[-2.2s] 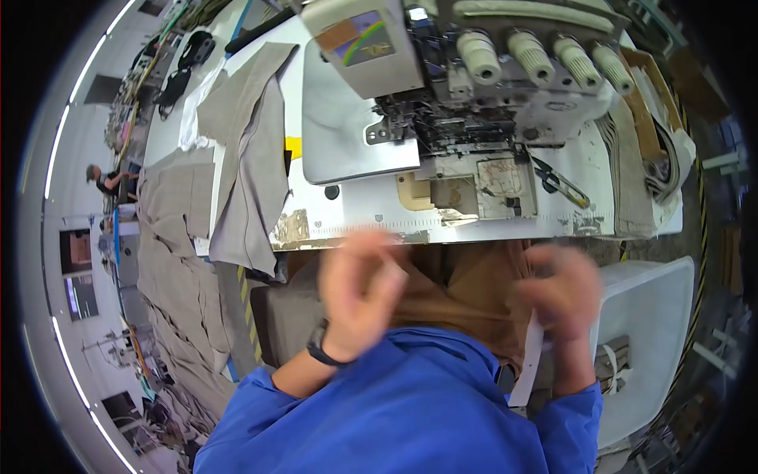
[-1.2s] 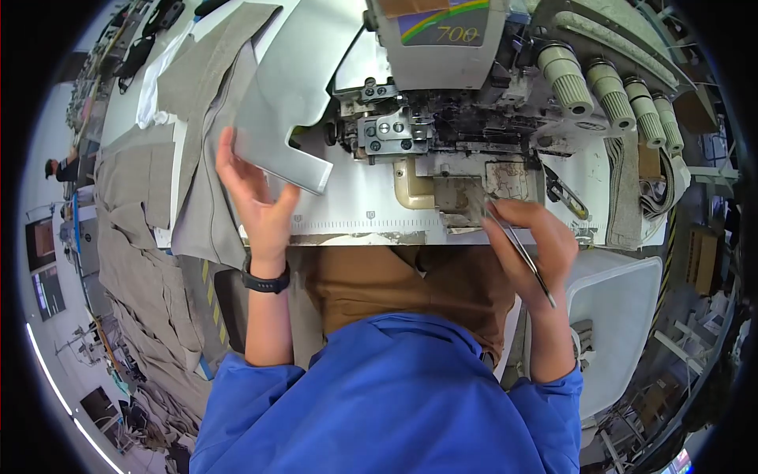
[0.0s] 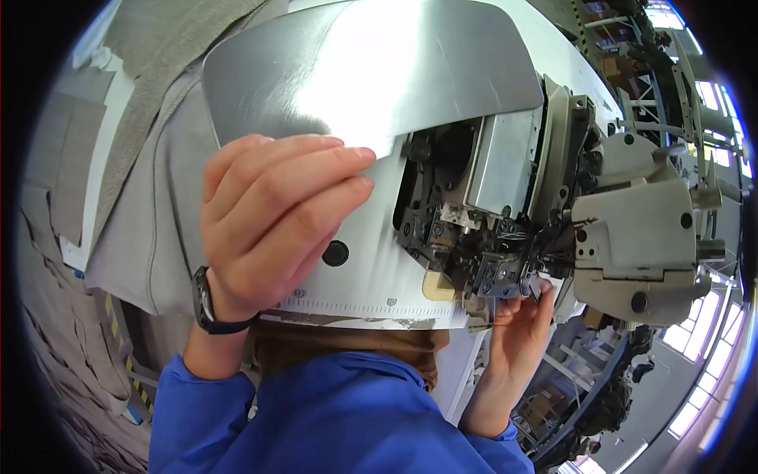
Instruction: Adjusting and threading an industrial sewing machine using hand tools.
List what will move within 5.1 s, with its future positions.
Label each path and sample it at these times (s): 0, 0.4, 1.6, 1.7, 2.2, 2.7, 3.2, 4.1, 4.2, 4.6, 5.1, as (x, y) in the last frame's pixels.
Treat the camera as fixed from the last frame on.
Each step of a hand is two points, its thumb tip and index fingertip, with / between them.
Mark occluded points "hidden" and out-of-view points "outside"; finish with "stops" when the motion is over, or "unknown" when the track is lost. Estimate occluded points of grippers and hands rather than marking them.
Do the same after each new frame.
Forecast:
curved metal tweezers with yellow mark: (539, 288) (555, 378) (545, 314) (538, 308) (547, 350) (524, 390) (502, 373) (527, 405) hidden hidden hidden
dark lint clump: hidden hidden hidden hidden hidden hidden (430, 282) (403, 293) stops
left hand: (338, 189)/(355, 183) (340, 194)/(351, 188) (330, 204)/(342, 203) stops
right hand: (553, 297)/(539, 282) (545, 385)/(564, 375) (509, 290)/(540, 300) (505, 281)/(528, 296) (542, 358)/(555, 368) (504, 416)/(539, 405) (476, 393)/(513, 389) (539, 424)/(551, 408) (602, 380)/(609, 366) (630, 274)/(629, 269) (635, 255)/(633, 250)

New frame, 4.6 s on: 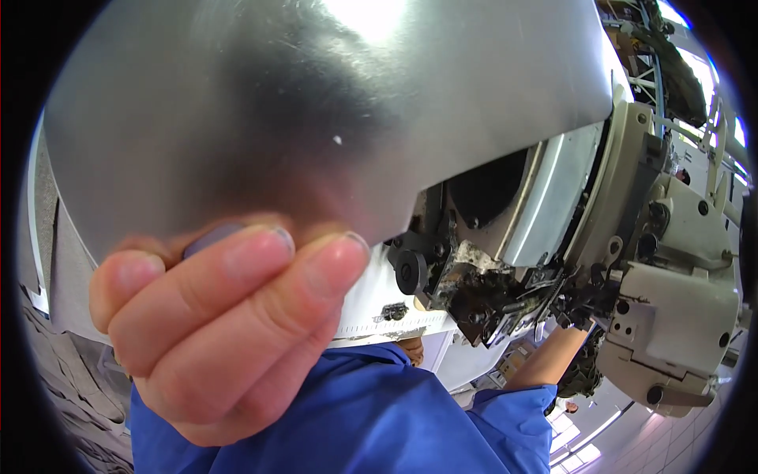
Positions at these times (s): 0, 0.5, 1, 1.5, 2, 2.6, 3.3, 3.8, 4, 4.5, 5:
curved metal tweezers with yellow mark: hidden hidden hidden hidden (532, 339) (510, 301) (507, 308) (516, 262) (528, 279) (555, 320) (557, 376)
left hand: (313, 314)/(314, 293) (298, 314)/(301, 305) (273, 279)/(280, 270) (228, 212)/(243, 216) (223, 210)/(234, 199) (241, 223)/(260, 225) (385, 286)/(401, 295) (470, 267)/(506, 274) (469, 265)/(496, 269) (442, 247)/(493, 252) (451, 254)/(497, 259)
right hand: (623, 265)/(622, 259) (631, 248)/(629, 242) (627, 223)/(625, 218) (610, 209)/(607, 201) (564, 330)/(523, 319) (503, 288)/(512, 284) (497, 294)/(507, 288) (530, 272)/(527, 265) (527, 270)/(525, 260) (560, 324)/(553, 307) (525, 350)/(570, 367)

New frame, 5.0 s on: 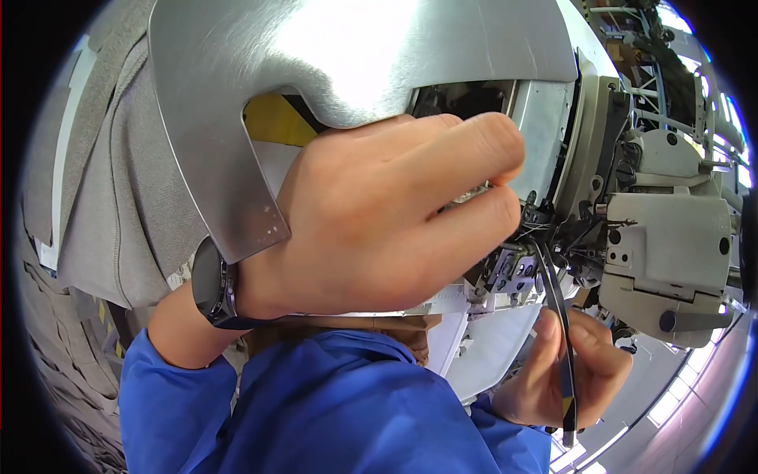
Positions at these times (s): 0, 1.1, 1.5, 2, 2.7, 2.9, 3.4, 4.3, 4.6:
curved metal tweezers with yellow mark: (564, 338) hidden hidden hidden (592, 406) (592, 396) (581, 408) outside (561, 394)
thin sewing thread: hidden hidden hidden hidden hidden (546, 320) (554, 334) hidden hidden
left hand: (450, 202)/(489, 196) (579, 209)/(568, 193) (475, 224)/(485, 204) (442, 204)/(456, 194) (513, 280)/(519, 274) (518, 308)/(529, 298) (525, 319)/(545, 309) (492, 283)/(637, 243) (503, 315)/(624, 271)
right hand: (528, 315)/(576, 326) (638, 224)/(642, 217) (623, 253)/(627, 247) (618, 264)/(621, 259) (488, 348)/(544, 390) (521, 330)/(562, 385) (514, 333)/(572, 382) (545, 441)/(590, 371) (538, 347)/(533, 348)

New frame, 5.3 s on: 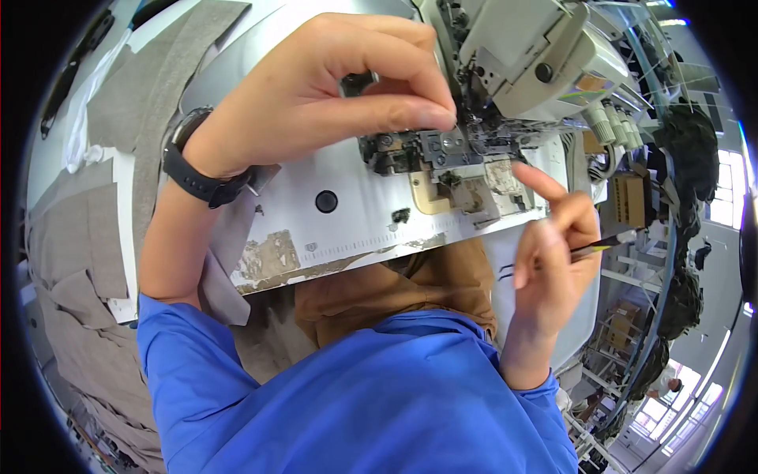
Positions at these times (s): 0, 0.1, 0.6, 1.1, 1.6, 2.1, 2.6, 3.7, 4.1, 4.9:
curved metal tweezers with yellow mark: (571, 252) (520, 242) (542, 211) (622, 250) (556, 202) (542, 203) (546, 204) (524, 180) (515, 184) (512, 192)
thin sewing thread: (464, 126) (461, 135) (485, 185) (470, 139) (465, 146) (473, 157) (477, 158) (450, 124) (451, 126) (455, 136)
left hand: (431, 127)/(433, 119) (428, 133)/(432, 126) (424, 126)/(484, 111) (445, 151)/(457, 136) (447, 140)/(452, 128) (453, 141)/(456, 134) (450, 139)/(450, 130) (398, 76)/(420, 60) (385, 81)/(416, 62) (380, 90)/(421, 68)
right hand: (528, 227)/(548, 218) (465, 223)/(483, 189) (498, 195)/(492, 196) (613, 208)/(579, 241) (572, 210)/(556, 193) (540, 205)/(560, 201) (543, 208)/(562, 204) (495, 154)/(517, 172) (483, 159)/(506, 173) (480, 173)/(506, 181)

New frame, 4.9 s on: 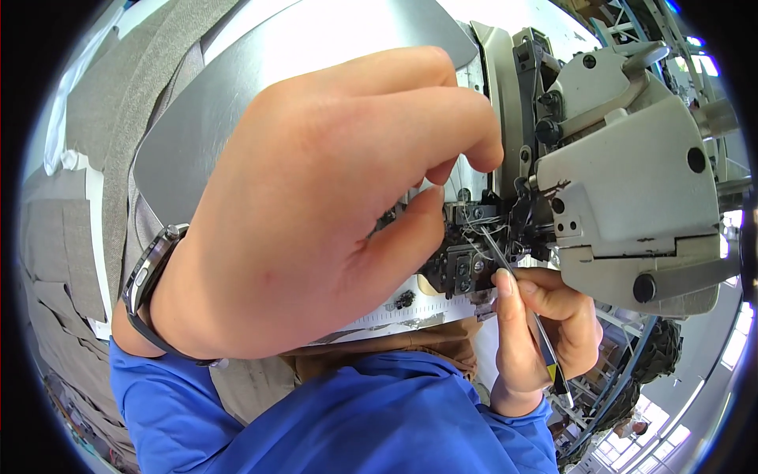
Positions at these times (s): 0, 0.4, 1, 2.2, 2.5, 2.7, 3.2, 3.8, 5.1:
curved metal tweezers with yellow mark: (528, 310) (530, 313) (554, 352) (545, 346) (533, 346) (521, 335) (533, 332) (559, 320) (539, 309)
thin sewing thread: (480, 225) (479, 227) (440, 178) (525, 222) (514, 213) (501, 215) (492, 223) (488, 277) (474, 215)
left hand: (402, 181)/(469, 163) (378, 170)/(441, 156) (421, 183)/(456, 148) (455, 145)/(551, 90) (439, 142)/(526, 87) (455, 143)/(540, 92) (422, 137)/(509, 94) (461, 277)/(475, 270) (436, 196)/(449, 182)
right hand: (498, 276)/(525, 298) (505, 276)/(528, 299) (525, 353)/(574, 346) (511, 331)/(561, 334) (497, 323)/(540, 328) (489, 313)/(526, 318) (509, 308)/(532, 319) (558, 311)/(568, 317) (504, 282)/(534, 302)

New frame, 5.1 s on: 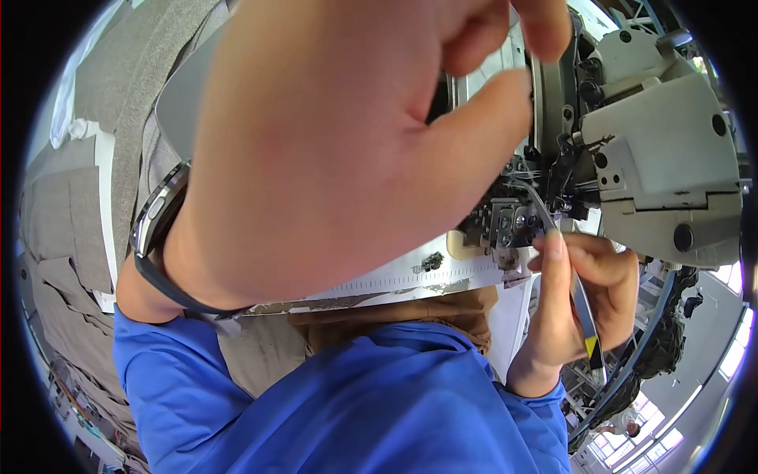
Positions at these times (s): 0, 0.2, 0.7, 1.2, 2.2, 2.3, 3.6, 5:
curved metal tweezers with yellow mark: (573, 275) (573, 303) (563, 281) (565, 282) (565, 294) (584, 343) (635, 209) (528, 194)
thin sewing thread: (512, 178) (511, 167) (505, 115) (503, 114) hidden hidden hidden hidden
left hand: (491, 146)/(506, 133) (459, 146)/(473, 125) (461, 142)/(478, 112) (476, 150)/(495, 115) (511, 195)/(535, 150) (530, 240)/(564, 201) (368, 158)/(337, 155) (418, 200)/(476, 172)
right hand: (540, 247)/(568, 268) (541, 269)/(577, 289) (532, 231)/(553, 255) (530, 234)/(552, 256) (532, 252)/(561, 266) (547, 326)/(599, 327) (638, 180)/(644, 160) (544, 188)/(532, 181)

